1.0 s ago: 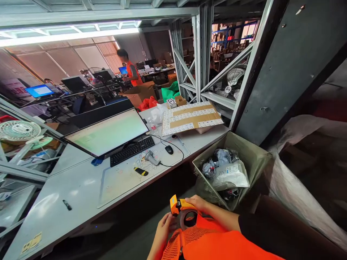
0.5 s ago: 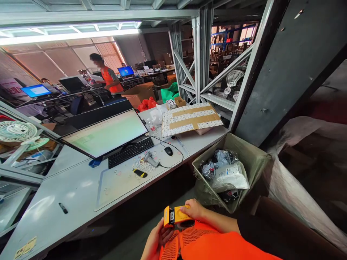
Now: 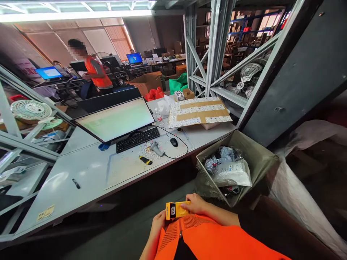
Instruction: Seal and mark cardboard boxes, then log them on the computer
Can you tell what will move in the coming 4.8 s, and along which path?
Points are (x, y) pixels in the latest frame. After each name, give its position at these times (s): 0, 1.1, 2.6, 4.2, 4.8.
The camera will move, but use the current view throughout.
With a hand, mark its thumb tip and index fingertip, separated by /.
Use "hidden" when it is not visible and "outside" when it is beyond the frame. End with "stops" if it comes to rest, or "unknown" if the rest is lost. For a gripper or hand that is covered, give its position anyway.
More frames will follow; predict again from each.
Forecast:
yellow tape dispenser: (177, 209) (178, 201) (151, 146) (149, 143) (144, 144)
cardboard sheet with white labels: (199, 112) (199, 112) (195, 111) (209, 105) (212, 112)
white plastic basket: (210, 126) (210, 126) hidden (188, 112) hidden
left hand: (170, 208)/(172, 213) (175, 197)/(169, 191) (143, 141)/(143, 144) (143, 139)/(144, 140) (139, 141)/(140, 142)
right hand: (182, 206)/(187, 205) (185, 203)/(187, 201) (205, 119)/(203, 114) (193, 110)/(199, 107) (189, 121)/(195, 114)

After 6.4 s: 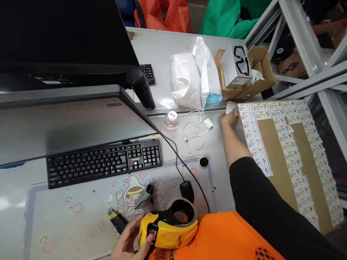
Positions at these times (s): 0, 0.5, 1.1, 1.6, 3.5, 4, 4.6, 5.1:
yellow tape dispenser: (169, 227) (167, 237) (165, 242) (166, 242) (54, 233) (68, 227) (68, 227) (45, 245)
white power bank: (232, 108) (225, 129) (233, 135) stops
white charger plug: (208, 123) (208, 123) (211, 127) (214, 130) (222, 133) hidden hidden (223, 134)
white USB cable: (192, 131) (192, 131) (192, 131) (204, 124) (211, 137) hidden hidden (212, 137)
left hand: (149, 230)/(142, 218) outside/(140, 237) outside/(134, 259) outside/(136, 256) outside outside outside outside
right hand: (225, 115)/(233, 110) (225, 140)/(231, 132) (192, 129)/(201, 117) (202, 142)/(206, 132) (218, 141)/(224, 135) unknown

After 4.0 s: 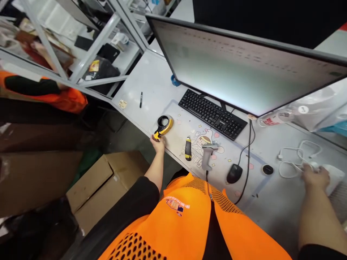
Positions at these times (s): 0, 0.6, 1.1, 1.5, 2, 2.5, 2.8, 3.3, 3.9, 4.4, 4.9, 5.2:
white charger plug: hidden hidden (316, 166) (312, 162) (320, 166) outside outside hidden outside outside outside outside
white USB cable: hidden hidden (292, 157) (285, 154) (284, 152) (301, 199) (227, 225) (158, 180) (207, 239) (207, 228) (193, 216) (193, 217)
left hand: (163, 136)/(153, 133) (163, 139)/(153, 136) (174, 134)/(173, 131) (271, 164)/(273, 165) (301, 164)/(299, 165) unknown

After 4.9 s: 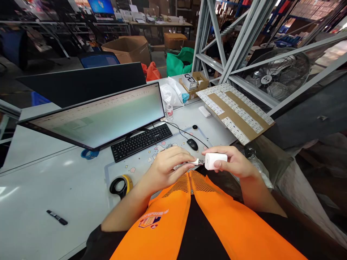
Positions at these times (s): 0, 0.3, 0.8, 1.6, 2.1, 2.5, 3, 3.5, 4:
white charger plug: (216, 161) (209, 163) (206, 162) hidden hidden hidden (225, 140) (190, 166) (178, 179)
white USB cable: (194, 162) (195, 164) (195, 160) (218, 129) (217, 144) (208, 139) (181, 140) (165, 162) (163, 167)
left hand: (193, 165)/(197, 164) (190, 167)/(195, 166) (192, 166)/(195, 166) (156, 151)/(156, 154) (134, 157)/(133, 158) (138, 151)/(136, 155) (150, 147)/(156, 149) (164, 147)/(166, 153) (159, 144)/(163, 153)
right hand: (212, 164)/(202, 156) (204, 163)/(195, 157) (197, 161)/(194, 157) unknown

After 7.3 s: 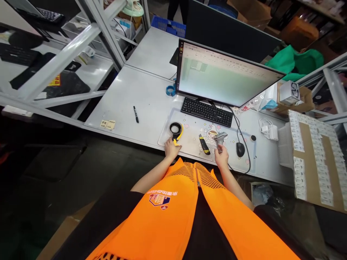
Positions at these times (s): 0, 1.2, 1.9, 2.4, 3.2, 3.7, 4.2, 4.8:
yellow tape dispenser: (176, 132) (194, 189) (188, 237) outside outside outside outside outside
left hand: (180, 146)/(172, 137) (201, 199)/(189, 188) outside outside outside outside outside outside
right hand: (216, 149)/(217, 145) (206, 192)/(201, 185) (198, 248)/(193, 240) outside outside outside outside outside

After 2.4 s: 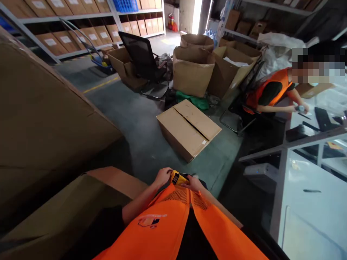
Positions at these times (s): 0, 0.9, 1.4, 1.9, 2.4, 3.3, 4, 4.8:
yellow tape dispenser: (180, 179) (180, 139) (169, 122) (159, 112) (158, 106) (142, 107) (154, 100) (178, 105)
left hand: (172, 171)/(175, 173) (176, 128)/(178, 131) (170, 112)/(170, 115) (162, 102)/(162, 105) (160, 98)/(160, 101) unknown
right hand: (182, 185)/(186, 180) (183, 138)/(186, 139) (168, 119)/(171, 123) (157, 109)/(159, 112) (154, 102)/(155, 106) (136, 101)/(137, 104) (149, 95)/(149, 99) (179, 100)/(177, 102)

